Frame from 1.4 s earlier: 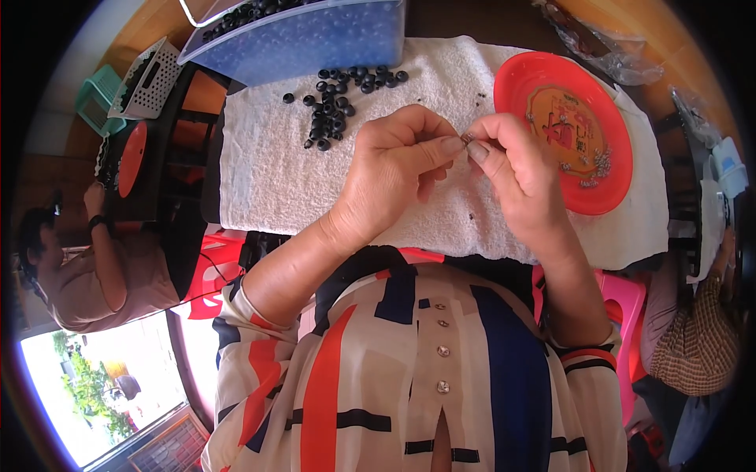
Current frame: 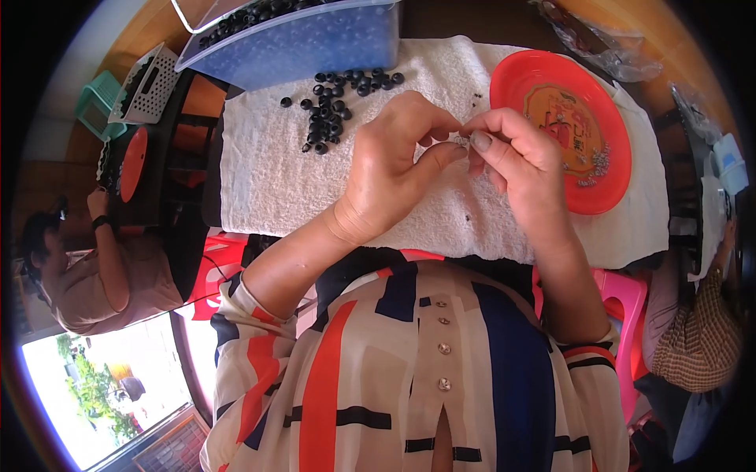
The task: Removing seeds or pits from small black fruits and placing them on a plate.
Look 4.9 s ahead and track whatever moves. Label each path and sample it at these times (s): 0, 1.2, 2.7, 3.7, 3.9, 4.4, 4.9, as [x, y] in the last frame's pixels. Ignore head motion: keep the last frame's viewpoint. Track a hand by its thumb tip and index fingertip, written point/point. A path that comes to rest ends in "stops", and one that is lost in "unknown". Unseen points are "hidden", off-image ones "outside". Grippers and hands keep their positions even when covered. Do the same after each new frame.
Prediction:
round black cap: hidden [428, 158] [386, 196] [380, 163] [386, 165] [391, 171] [407, 178]
small black insert: hidden hidden hidden [377, 150] [382, 156] [397, 163] [411, 171]
left hand: [455, 150]/[450, 132] [430, 165]/[426, 152] [376, 195]/[384, 183] [366, 167]/[376, 156] [378, 169]/[383, 160] [388, 176]/[387, 164] [401, 180]/[401, 168]
right hand: [476, 139]/[468, 137] [496, 141]/[489, 129] [353, 127]/[347, 129] [386, 150]/[374, 137] [390, 156]/[380, 146] [414, 161]/[396, 153] [437, 172]/[413, 159]

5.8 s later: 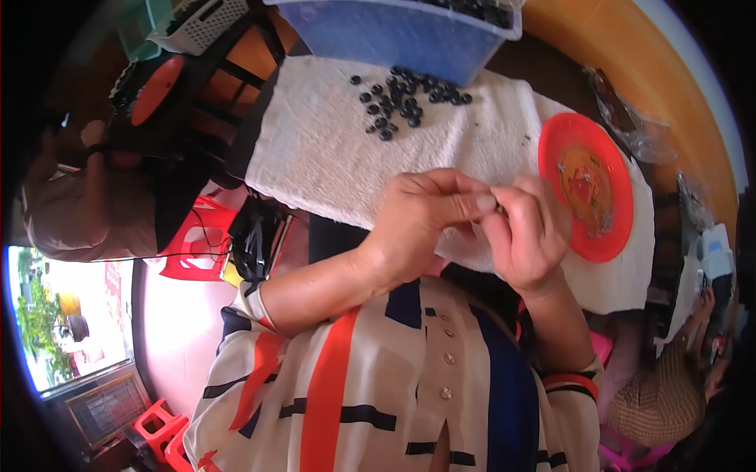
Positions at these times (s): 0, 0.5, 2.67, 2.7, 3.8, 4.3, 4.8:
round black cap: hidden hidden [479, 176] [477, 177] [457, 190] [478, 178] [485, 184]
left hand: [484, 195]/[488, 197] outside [464, 169]/[472, 169] [464, 171]/[471, 171] [452, 192]/[457, 188] [470, 179]/[474, 175] [473, 179]/[482, 177]
right hand: [495, 199]/[502, 188] [512, 186]/[522, 166] [485, 174]/[486, 168] [484, 175]/[485, 169] [445, 118]/[439, 113] [495, 172]/[488, 166] [499, 182]/[496, 169]

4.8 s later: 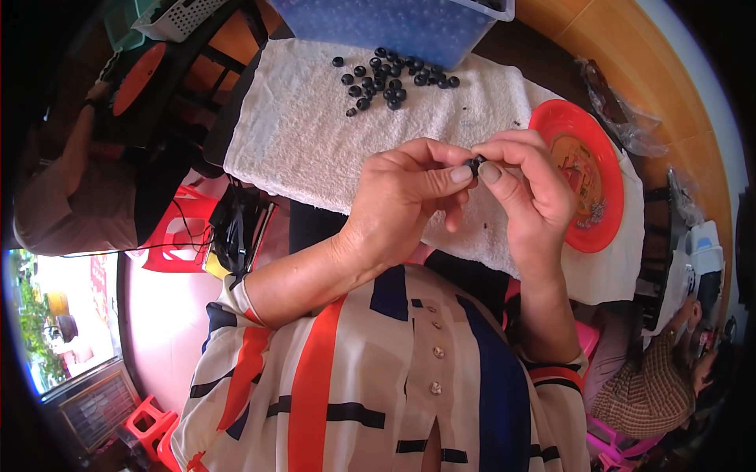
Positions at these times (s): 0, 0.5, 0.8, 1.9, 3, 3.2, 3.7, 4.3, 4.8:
round black cap: [471, 168] [476, 168] [486, 179] [480, 182] [482, 187] [483, 192] [494, 204] hidden hidden
left hand: [459, 163]/[468, 160] [467, 168]/[472, 165] [471, 172]/[475, 168] [465, 176]/[474, 174] [473, 187]/[474, 181] [475, 189]/[477, 184] [482, 188]/[487, 194] outside [391, 103]/[394, 93]
right hand: [487, 165]/[484, 152] [480, 180]/[487, 154] [479, 182]/[489, 158] [489, 178]/[493, 169] [482, 196]/[493, 173] [480, 198]/[492, 175] [491, 206]/[503, 191] [534, 188]/[541, 166] [563, 200]/[562, 190]

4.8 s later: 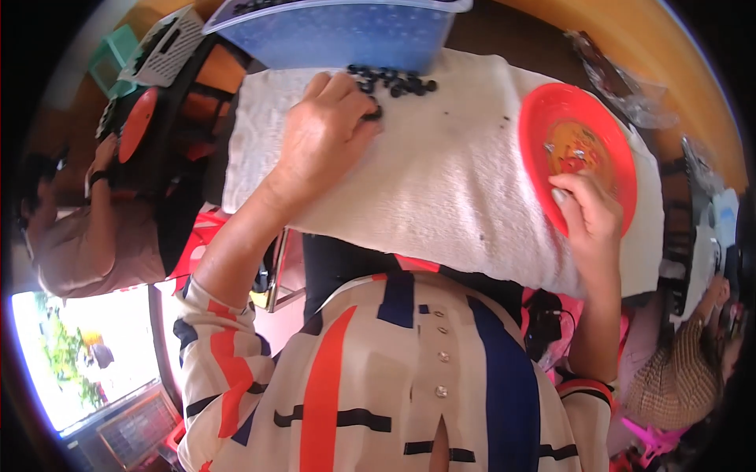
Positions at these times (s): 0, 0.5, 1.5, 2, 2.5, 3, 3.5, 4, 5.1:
round black cap: hidden [384, 124] [397, 148] stops
tiny metal spring: hidden hidden [496, 177] [476, 165] [473, 163] [472, 167] hidden hidden [486, 154]
left hand: [366, 121]/[366, 111] [376, 130]/[379, 120] [482, 174]/[483, 179] [464, 171]/[462, 171] [465, 166]/[461, 168] [458, 160]/[460, 173] [466, 163]/[462, 178] [463, 185]/[470, 171] [462, 146]/[456, 151]
right hand: [565, 194]/[561, 183] [554, 147]/[556, 144] [507, 184]/[509, 177] [484, 176]/[484, 165] [487, 171]/[484, 157] [487, 176]/[484, 165] [483, 180]/[479, 167] [489, 169]/[478, 178] [497, 152]/[488, 157]

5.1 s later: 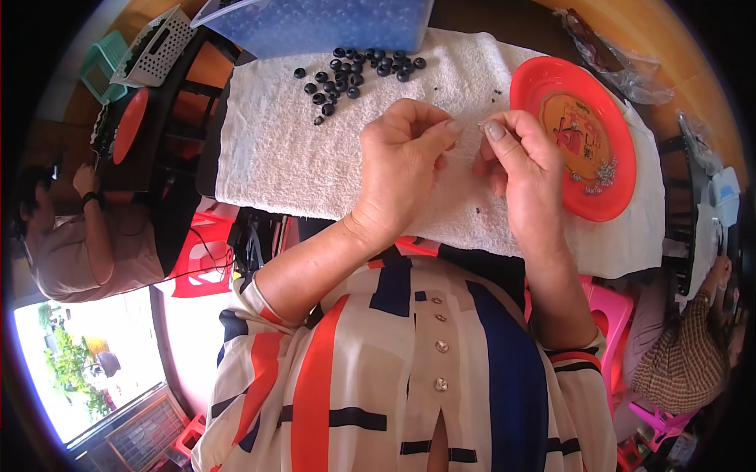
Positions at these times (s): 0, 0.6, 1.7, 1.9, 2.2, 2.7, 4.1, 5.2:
round black cap: [389, 124] [389, 124] [391, 119] [419, 131] [435, 143] [427, 151] [392, 82] [430, 124]
small black insert: [319, 120] [319, 120] [319, 120] [319, 120] [319, 120] [319, 120] hidden [430, 118]
tiny metal spring: [481, 126] hidden [463, 144] [462, 145] [447, 143] hidden hidden hidden
left hand: [456, 119]/[450, 125] [431, 179]/[435, 168] [394, 132]/[391, 114] [406, 131]/[415, 127] [416, 140]/[435, 137] [416, 145]/[429, 140] [374, 83]/[390, 73] [423, 127]/[426, 113]
right hand: [491, 123]/[483, 130] [449, 168]/[446, 178] [470, 139]/[466, 142] [468, 141]/[464, 141] [455, 143]/[450, 136] [444, 173]/[431, 148] [408, 161]/[387, 148] [463, 120]/[445, 105]

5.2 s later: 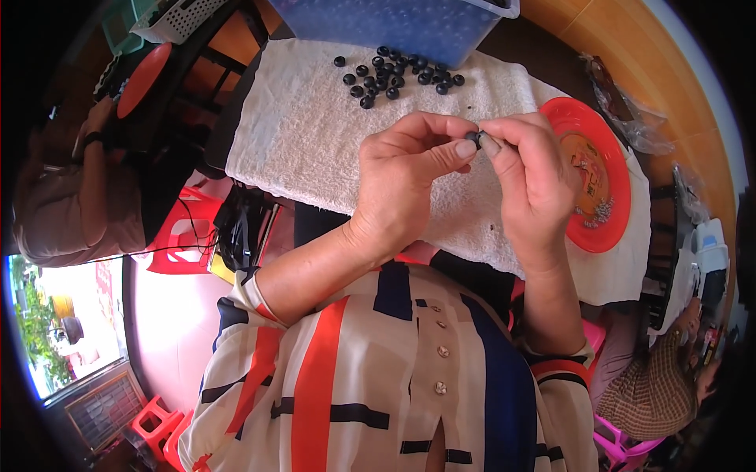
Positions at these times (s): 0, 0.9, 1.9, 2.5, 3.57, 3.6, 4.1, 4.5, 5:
round black cap: [471, 140] [488, 166] [498, 186] hidden hidden hidden hidden hidden hidden
small black insert: [478, 136] [495, 159] [505, 190] hidden hidden hidden hidden hidden hidden
round black cap: hidden hidden hidden hidden [397, 88] [403, 91] [445, 127] [468, 136] [478, 140]
left hand: [463, 142]/[466, 129] [481, 167]/[479, 155] [473, 170]/[486, 176] [462, 17]/[457, 8] [396, 98]/[399, 87] [401, 99]/[405, 88] [432, 120]/[453, 119] [449, 125]/[474, 129] [463, 125]/[485, 136]
right hand: [502, 143]/[492, 127] [516, 171]/[507, 152] [495, 187]/[504, 173] [522, 190]/[536, 167] [507, 170]/[502, 161] [495, 164]/[490, 154] [474, 146]/[470, 138] [490, 136]/[486, 128] [501, 136]/[497, 129]

